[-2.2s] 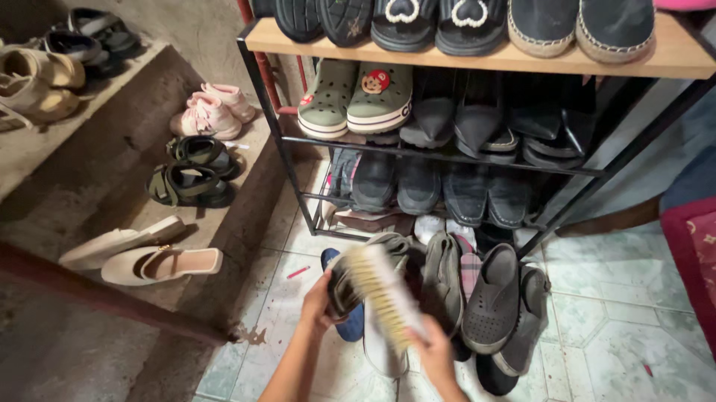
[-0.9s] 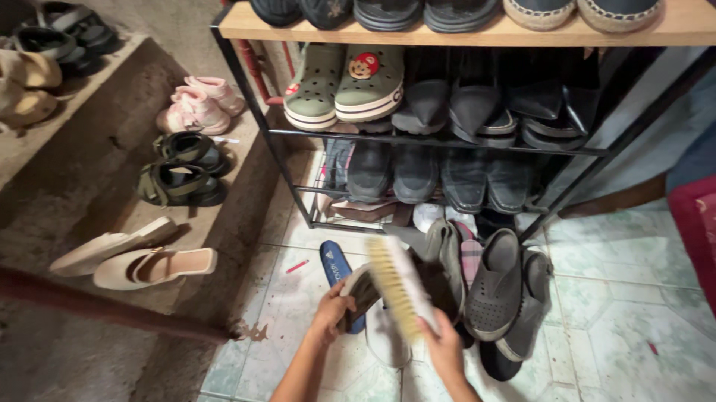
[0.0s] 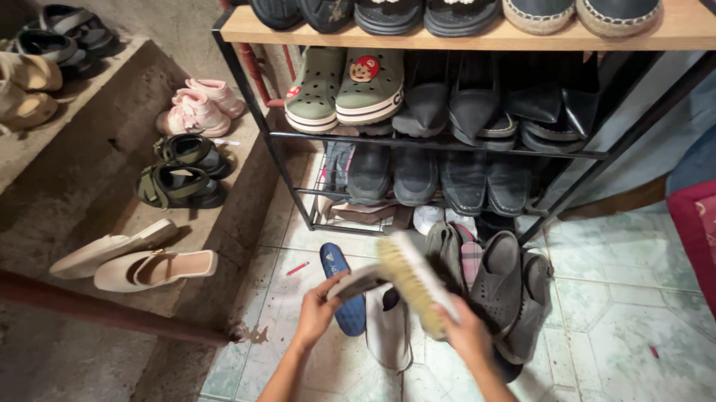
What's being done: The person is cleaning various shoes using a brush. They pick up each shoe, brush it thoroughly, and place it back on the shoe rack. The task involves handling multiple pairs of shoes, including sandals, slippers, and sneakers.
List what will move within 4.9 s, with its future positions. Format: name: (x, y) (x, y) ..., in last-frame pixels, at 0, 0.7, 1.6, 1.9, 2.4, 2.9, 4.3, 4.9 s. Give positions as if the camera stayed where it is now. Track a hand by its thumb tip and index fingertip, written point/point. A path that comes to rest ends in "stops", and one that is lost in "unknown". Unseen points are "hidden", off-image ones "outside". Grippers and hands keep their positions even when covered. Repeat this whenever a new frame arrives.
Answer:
white hand brush with yellow bristles: (416, 281) (367, 297) (433, 268) (366, 301) (414, 308) (361, 308) (410, 299) (406, 296)
olive canvas slip-on shoe: (367, 279) (375, 254) (366, 290) (388, 262) (365, 300) (383, 288) (368, 294) (373, 306)
left hand: (336, 305)/(344, 276) (325, 291)/(330, 278) (335, 305)/(345, 311) (331, 302)/(345, 298) (341, 284)/(346, 297) (324, 280)/(350, 288) (332, 271)/(358, 282) (368, 300)/(374, 307)
right hand: (434, 307)/(445, 295) (399, 324)/(410, 302) (451, 302)/(465, 286) (404, 332)/(411, 301) (435, 327)/(448, 317) (390, 343)/(396, 327) (421, 326)/(429, 321) (420, 320)/(425, 318)

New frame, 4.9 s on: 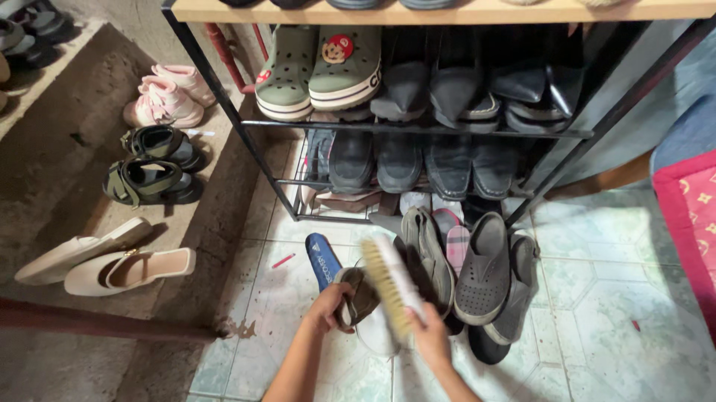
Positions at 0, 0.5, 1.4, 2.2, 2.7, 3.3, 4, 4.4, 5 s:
white hand brush with yellow bristles: (392, 284) (419, 272) (400, 263) (390, 266) (397, 283) (436, 254) (444, 259) (369, 291) (375, 277)
olive canvas slip-on shoe: (358, 296) (355, 280) (286, 229) (303, 148) stops
olive canvas slip-on shoe: (427, 257) (427, 257) (427, 257) (427, 257) (427, 257) (427, 257) (392, 257) (335, 295) (327, 290)
left hand: (354, 289)/(361, 296) (335, 298)/(335, 271) (272, 269)/(271, 253) (283, 160)/(281, 163) (286, 173)/(275, 183) (385, 280)/(389, 285) (366, 273)/(355, 267) (319, 280)/(330, 284) (308, 278)/(326, 281)
right hand: (406, 308)/(412, 304) (434, 303)/(444, 299) (417, 287)/(410, 303) (405, 281)/(399, 293) (407, 292)/(403, 300) (450, 276)/(440, 287) (457, 285)/(443, 292) (391, 309)/(389, 316) (391, 304)/(396, 298)

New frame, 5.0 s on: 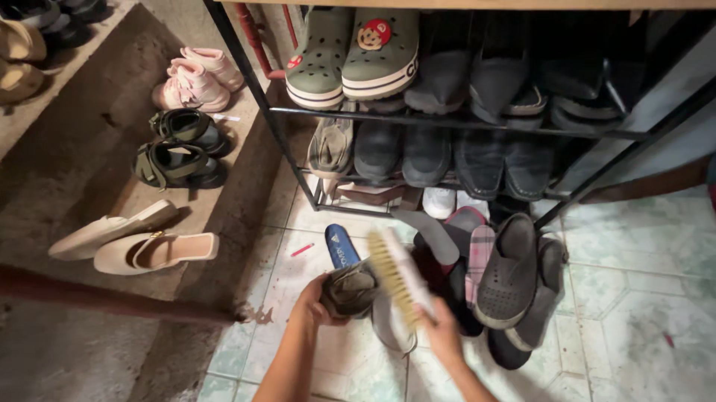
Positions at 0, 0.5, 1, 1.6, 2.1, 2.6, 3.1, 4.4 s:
white hand brush with yellow bristles: (399, 277) (409, 291) (435, 297) (434, 298) (412, 290) (375, 290) (412, 272) (408, 279)
olive canvas slip-on shoe: (352, 289) (354, 291) (358, 280) (365, 278) (359, 281) (395, 269) (367, 278) (368, 294)
left hand: (329, 273)/(348, 277) (314, 289)/(335, 293) (310, 281)/(330, 291) (331, 277)/(336, 277) (345, 305)/(346, 278) (345, 306)/(349, 283) (343, 304)/(346, 278) (337, 281)/(344, 291)
right hand: (415, 306)/(420, 300) (420, 319)/(432, 312) (448, 322)/(462, 316) (447, 321)/(459, 317) (431, 312)/(439, 300) (398, 314)/(407, 300) (429, 305)/(431, 295) (430, 311)/(439, 287)

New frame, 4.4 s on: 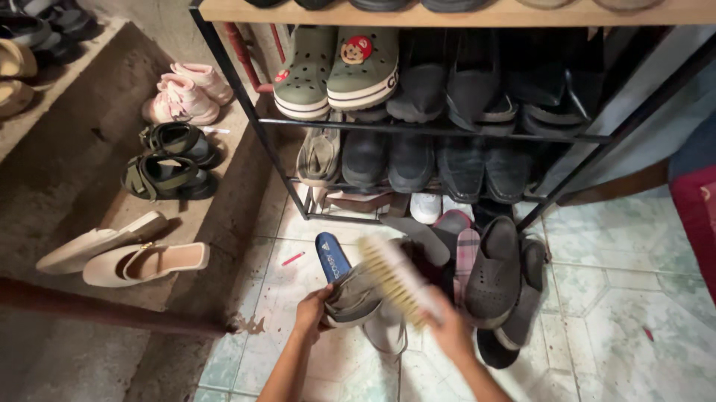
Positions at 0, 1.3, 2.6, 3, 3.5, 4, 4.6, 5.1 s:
white hand brush with yellow bristles: (397, 279) (358, 294) (419, 254) (419, 258) (422, 262) (431, 262) (496, 253) (511, 254)
olive canvas slip-on shoe: (358, 295) (371, 255) (306, 241) (313, 165) (318, 152) stops
gray perforated rubber shoe: (492, 272) (492, 272) (492, 272) (492, 272) (492, 272) (492, 272) (523, 261) (479, 276)
left hand: (327, 285)/(335, 295) (320, 272)/(326, 272) (254, 255)/(264, 256) (274, 178)/(291, 184) (286, 148)/(287, 162) (319, 218)/(316, 226) (461, 287)/(469, 301) (449, 278)/(446, 274)
right hand: (419, 309)/(427, 286) (396, 326)/(406, 297) (439, 288)/(445, 274) (435, 292)/(439, 277) (439, 295)/(445, 281) (442, 296)/(444, 302) (505, 288)/(503, 293) (519, 293)/(517, 297)

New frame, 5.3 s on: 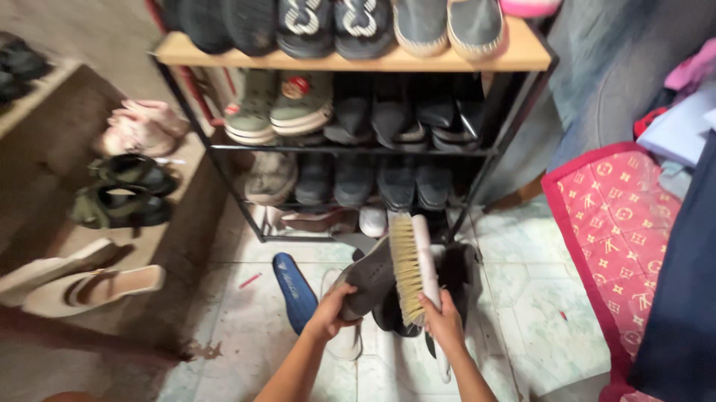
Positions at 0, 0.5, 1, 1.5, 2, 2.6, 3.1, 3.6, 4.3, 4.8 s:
white hand brush with yellow bristles: (413, 266) (279, 300) (259, 303) (271, 292) (325, 262) (347, 266) (362, 275) (328, 274) (364, 279) (297, 294)
gray perforated rubber shoe: (369, 279) (303, 263) (277, 262) (281, 251) (274, 272) (279, 277) (287, 282) (283, 282) (289, 277) (277, 255)
left hand: (354, 285)/(356, 277) (272, 277)/(294, 279) (251, 271)/(277, 273) (260, 275)/(272, 272) (265, 285)/(269, 279) (271, 295)/(273, 290) (266, 303)/(272, 300) (270, 302)/(273, 297) (269, 295)/(274, 294) (265, 284)/(273, 283)
right hand: (421, 295)/(425, 298) (317, 336)/(333, 310) (303, 337)/(315, 300) (313, 315)/(324, 286) (340, 282)/(351, 260) (359, 285)/(369, 270) (370, 278)/(377, 265) (343, 284)/(349, 267) (374, 284)/(381, 271) (327, 318)/(336, 295)

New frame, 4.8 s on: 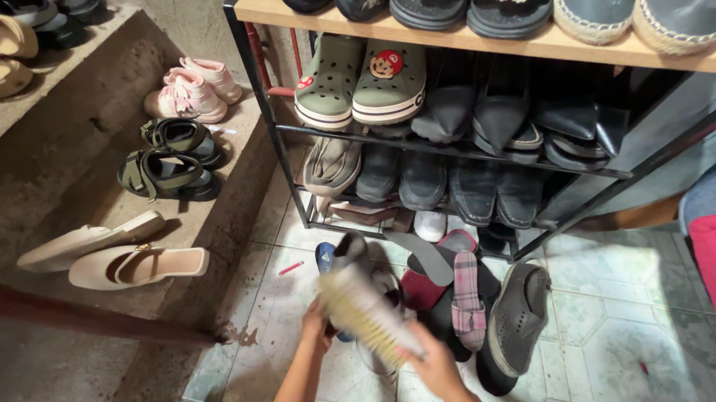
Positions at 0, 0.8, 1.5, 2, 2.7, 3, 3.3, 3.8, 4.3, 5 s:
white hand brush with yellow bristles: (365, 315) (360, 311) (369, 327) (458, 251) (398, 300) (461, 247) (369, 329) (490, 278) (493, 316) (504, 309)
gray perforated rubber shoe: (350, 270) (369, 265) (366, 268) (366, 289) (380, 259) (369, 287) (388, 275) (390, 270) (508, 226) (525, 199)
left hand: (325, 294)/(331, 293) (332, 292)/(349, 298) (327, 280)/(339, 285) (329, 293)/(345, 299) (341, 291)/(352, 305) (335, 295)/(353, 306) (341, 296)/(352, 302) (351, 278)/(365, 276) (493, 236)/(481, 221) (517, 204)/(497, 185)
right hand: (398, 349)/(408, 322) (404, 337)/(411, 297) (422, 347)/(419, 306) (481, 285)/(500, 263) (443, 326)/(446, 287) (485, 289)/(502, 261) (422, 352)/(418, 305) (513, 311)/(517, 294) (508, 330)/(513, 316) (521, 341)/(519, 331)

